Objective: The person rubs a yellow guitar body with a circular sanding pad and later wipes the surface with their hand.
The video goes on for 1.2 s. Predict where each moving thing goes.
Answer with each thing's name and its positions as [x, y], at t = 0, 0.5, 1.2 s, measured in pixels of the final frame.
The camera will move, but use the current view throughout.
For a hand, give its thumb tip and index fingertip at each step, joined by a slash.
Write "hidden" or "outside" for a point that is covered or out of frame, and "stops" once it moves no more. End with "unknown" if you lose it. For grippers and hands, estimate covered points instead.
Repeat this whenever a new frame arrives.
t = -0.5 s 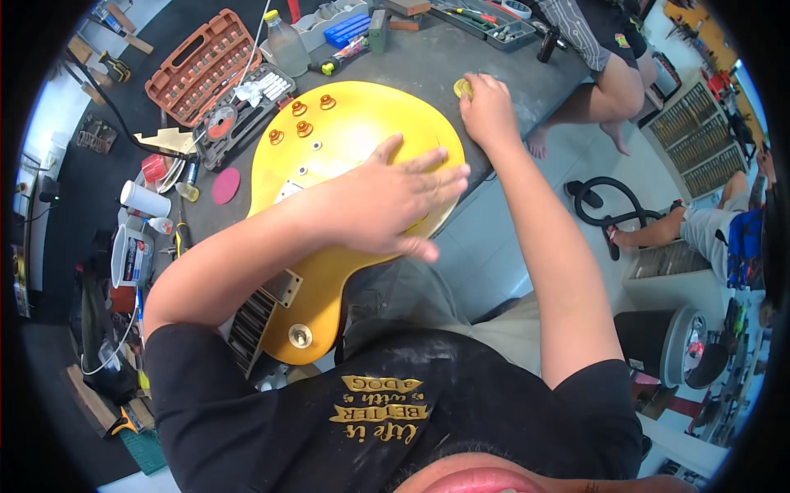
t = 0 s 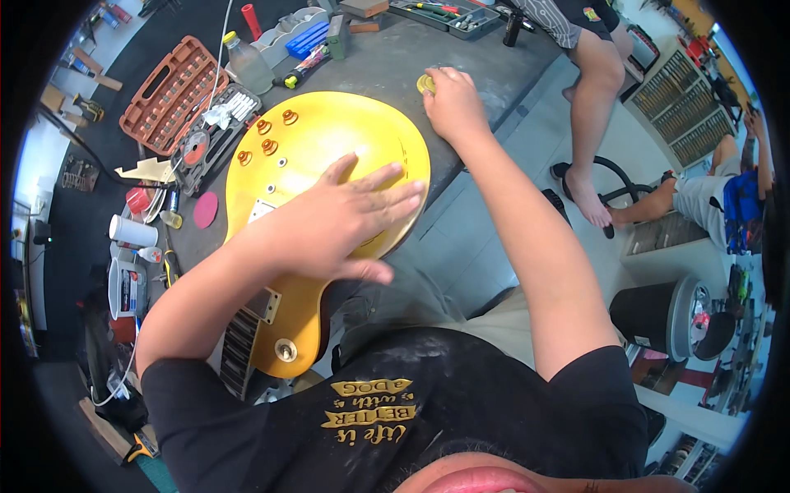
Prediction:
small yellow circular sanding pad: [426, 84] [443, 77] [446, 109]
left hand: [386, 283]/[417, 200] [389, 159]/[384, 136] [443, 126]/[434, 109]
right hand: [430, 90]/[428, 71] [461, 68]/[450, 59] [468, 132]/[455, 113]

